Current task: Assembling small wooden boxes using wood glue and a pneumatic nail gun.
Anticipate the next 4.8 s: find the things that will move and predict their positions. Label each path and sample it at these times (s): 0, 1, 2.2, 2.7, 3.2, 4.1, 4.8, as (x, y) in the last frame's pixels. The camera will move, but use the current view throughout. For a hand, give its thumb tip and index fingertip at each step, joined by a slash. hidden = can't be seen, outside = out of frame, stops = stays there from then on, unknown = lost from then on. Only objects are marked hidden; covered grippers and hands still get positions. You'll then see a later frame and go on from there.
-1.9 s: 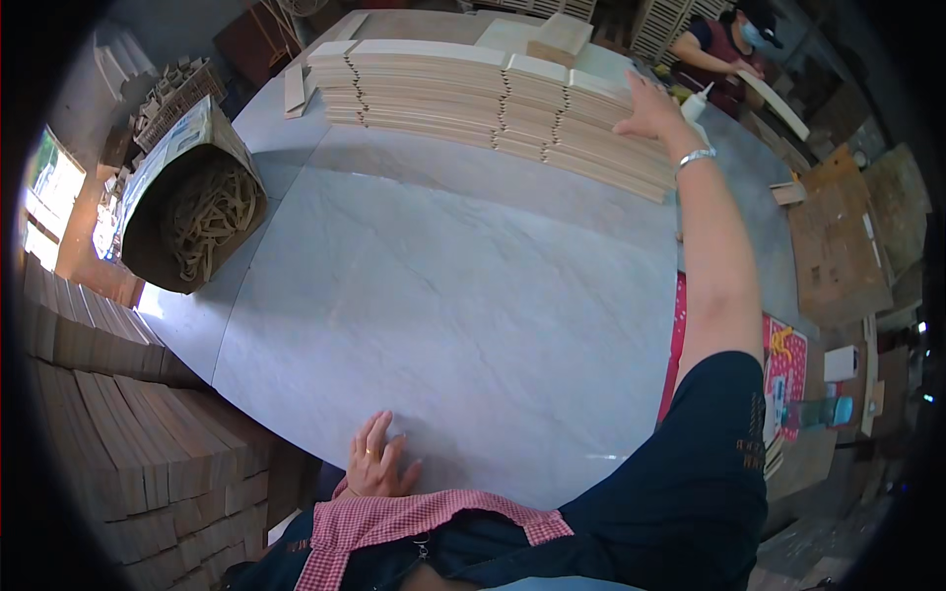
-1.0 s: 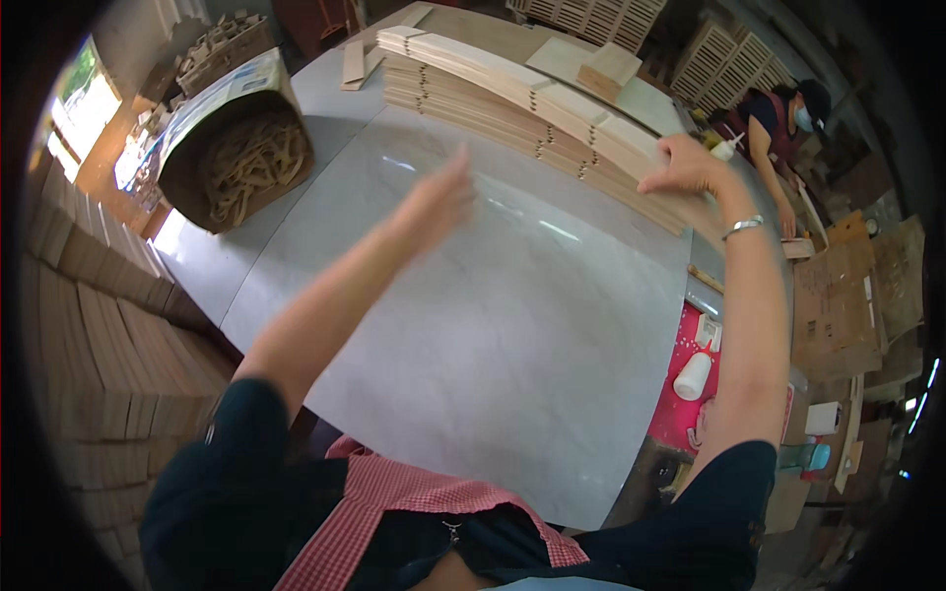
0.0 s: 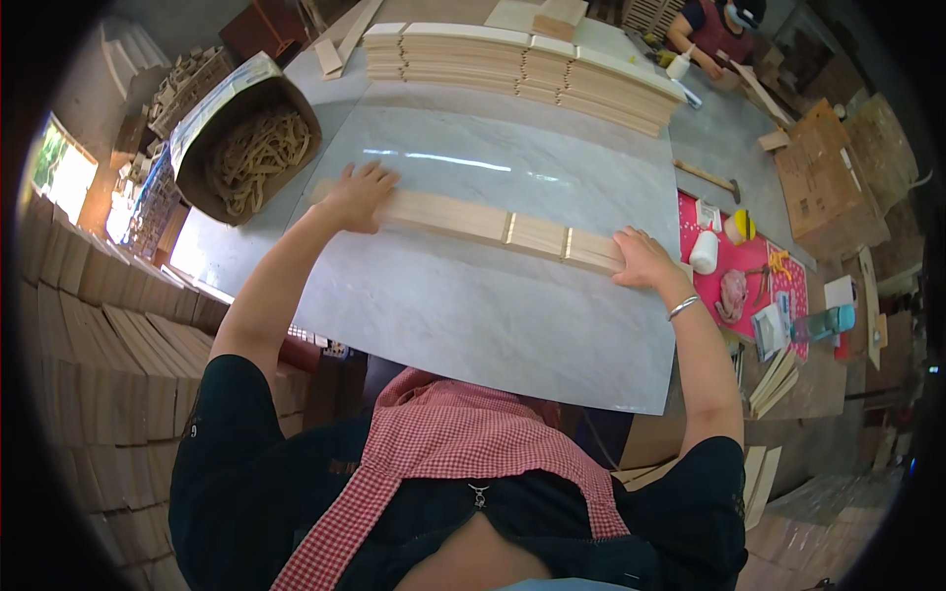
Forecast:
bunch of grooved wooden strips: (480, 223) (495, 246) (505, 271) (506, 275) (506, 272) (495, 273) (496, 281)
foldable grooved wooden box strip: hidden (493, 275) (489, 335) stops
left hand: (377, 209)/(393, 177) (358, 260)/(369, 225) (346, 325)/(336, 283) (320, 286)/(296, 256) (319, 258)/(298, 237) (337, 198)/(317, 188) (347, 186)/(327, 177)
right hand: (619, 277)/(620, 251) (620, 316)/(620, 288) (597, 379)/(613, 364) (672, 361)/(681, 348) (676, 342)/(686, 327) (675, 298)/(681, 289) (673, 274)/(679, 271)

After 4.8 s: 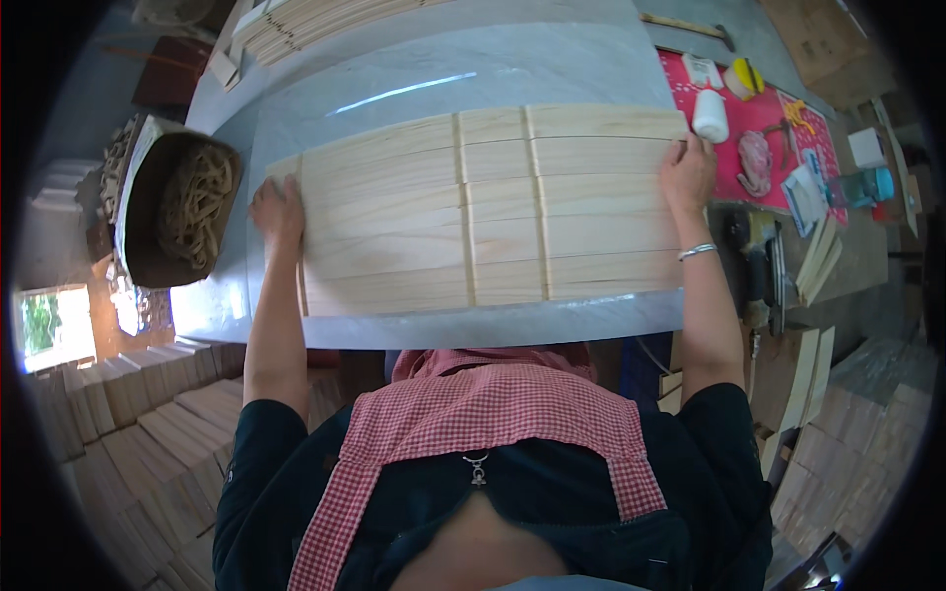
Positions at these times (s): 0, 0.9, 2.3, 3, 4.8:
white glue bottle with red nozzle: (709, 115) (709, 115) (718, 150) (738, 214) (735, 218)
left hand: (288, 182)/(268, 182) (519, 166)/(509, 114) unknown
right hand: (676, 146)/(682, 140) (753, 198)/(775, 184) (732, 145)/(729, 157) (751, 209)/(747, 219) (748, 214)/(744, 223)

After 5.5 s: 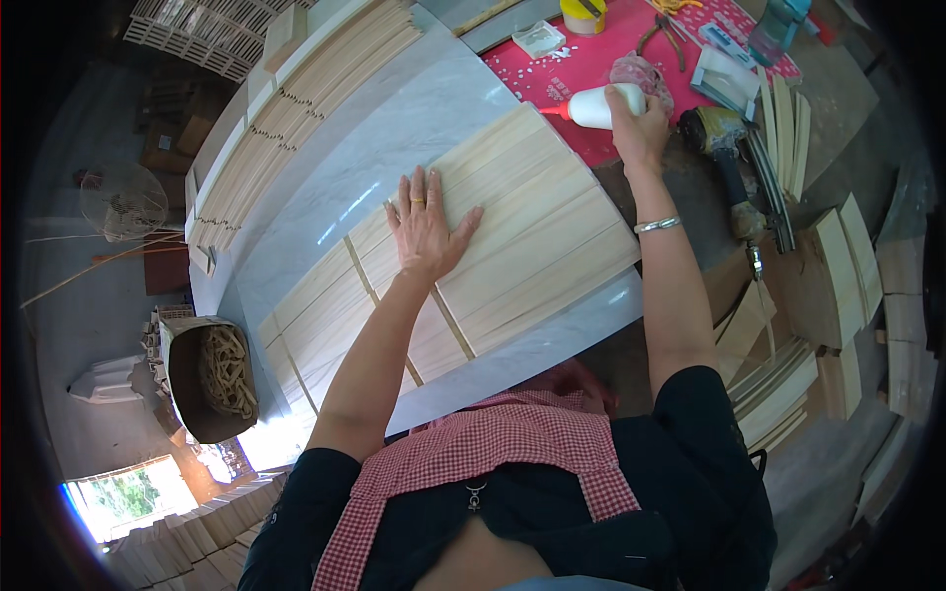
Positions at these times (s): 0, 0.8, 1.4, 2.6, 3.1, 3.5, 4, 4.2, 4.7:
white glue bottle with red nozzle: (603, 106) (464, 198) (459, 225) (380, 226) (430, 313) (460, 375) (311, 325) (287, 303) (303, 340)
right hand: (611, 90)/(629, 101) (473, 175)/(500, 168) (466, 206)/(500, 190) (385, 211)/(418, 196) (437, 295)/(467, 272) (480, 357)/(503, 334) (316, 305)/(341, 286) (286, 294)/(310, 273) (304, 329)/(321, 303)

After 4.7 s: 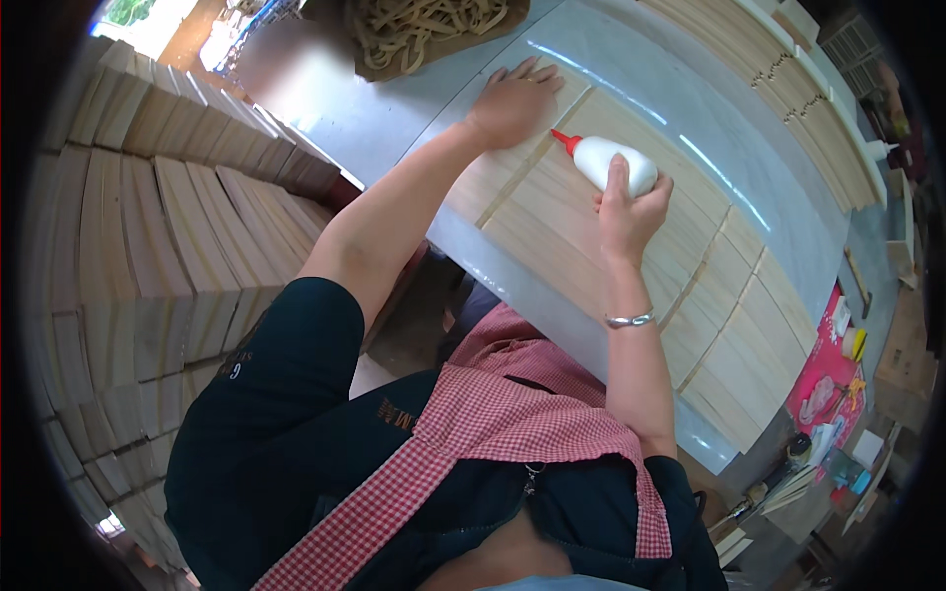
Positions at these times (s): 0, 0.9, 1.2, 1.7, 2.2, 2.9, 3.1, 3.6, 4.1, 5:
bunch of grooved wooden strips: (650, 244) (650, 244) (650, 244) (650, 244) (674, 222) (731, 165) stops
foldable grooved wooden box strip: (606, 307) (606, 307) (606, 307) (606, 307) (634, 282) (660, 268) (683, 256) (699, 247) (645, 277) (654, 288)
white glue bottle with red nozzle: (612, 164) (581, 279) (796, 369) (835, 357) (830, 364) stops
left hand: (545, 102)/(555, 82) (508, 128)/(519, 109) (484, 138)/(494, 105) (522, 272)/(553, 213) (554, 231)/(577, 194) (511, 175)/(544, 133) (491, 163)/(517, 138) (537, 228)/(557, 209) (599, 229)/(592, 209) (569, 304)/(593, 228)
right hand: (618, 158)/(642, 167) (598, 280)/(619, 265) (783, 373)/(793, 382) (817, 356)/(830, 362) (722, 391)/(750, 366) (746, 387)/(760, 371) (766, 388)/(778, 380) (729, 364)/(734, 356) (635, 347)/(644, 344) (632, 339)/(644, 334)

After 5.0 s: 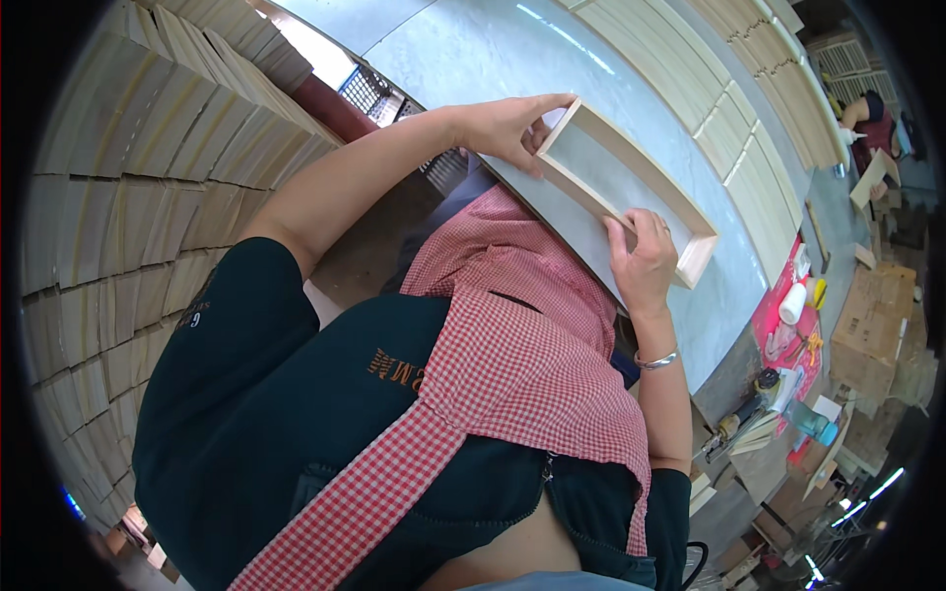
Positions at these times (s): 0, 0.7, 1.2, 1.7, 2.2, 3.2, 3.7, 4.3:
foldable grooved wooden box strip: (627, 189) (623, 197) (630, 201) (622, 192) (630, 199) (617, 195) (625, 200) (606, 200)
tan rubber band: hidden hidden outside (625, 64) (594, 102) hidden hidden hidden
left hand: (548, 178)/(573, 113) (547, 197)/(584, 140) (552, 198)/(584, 127) (533, 187)/(577, 108) (539, 183)/(575, 113) (519, 173)/(557, 102) (531, 158)/(552, 102) (504, 146)/(524, 130)
right hand: (611, 221)/(624, 215) (527, 97)/(516, 62) (450, 9)/(447, 6) (634, 81)/(637, 88) (568, 135)/(580, 141) (696, 282)/(717, 247) (679, 296)/(696, 273) (716, 289)/(727, 278)

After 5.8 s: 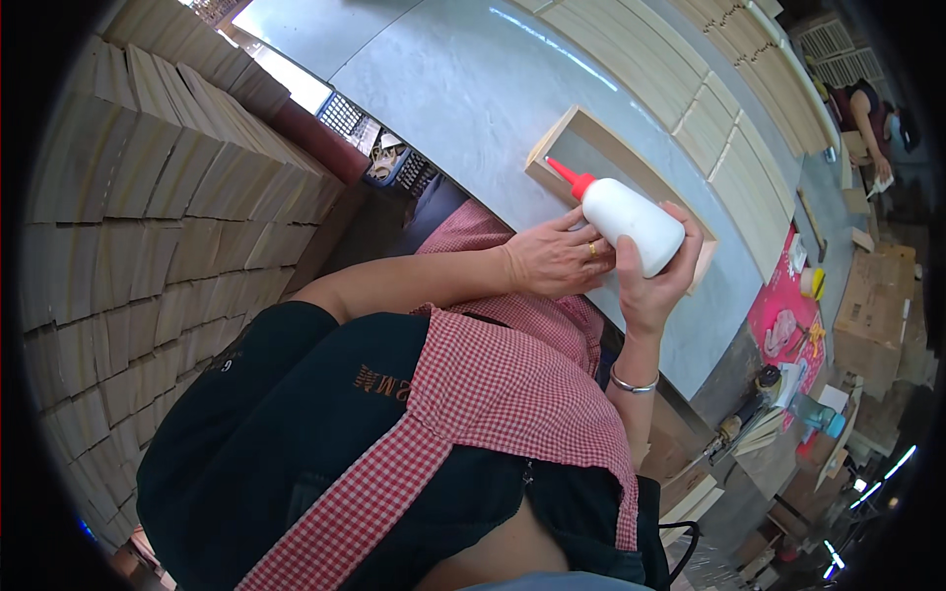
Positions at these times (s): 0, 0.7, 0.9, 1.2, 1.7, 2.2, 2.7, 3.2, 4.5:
white glue bottle with red nozzle: (628, 223) (634, 183) (641, 171) (655, 177) (704, 242) (735, 293) (735, 323) (712, 350) (687, 340)
right hand: (621, 240)/(668, 207) (617, 203)/(666, 169) (624, 189)/(671, 158) (638, 194)/(685, 168) (684, 251)/(729, 238) (718, 297)/(757, 295) (717, 328)/(756, 326) (694, 361)/(737, 357) (667, 345)/(712, 343)

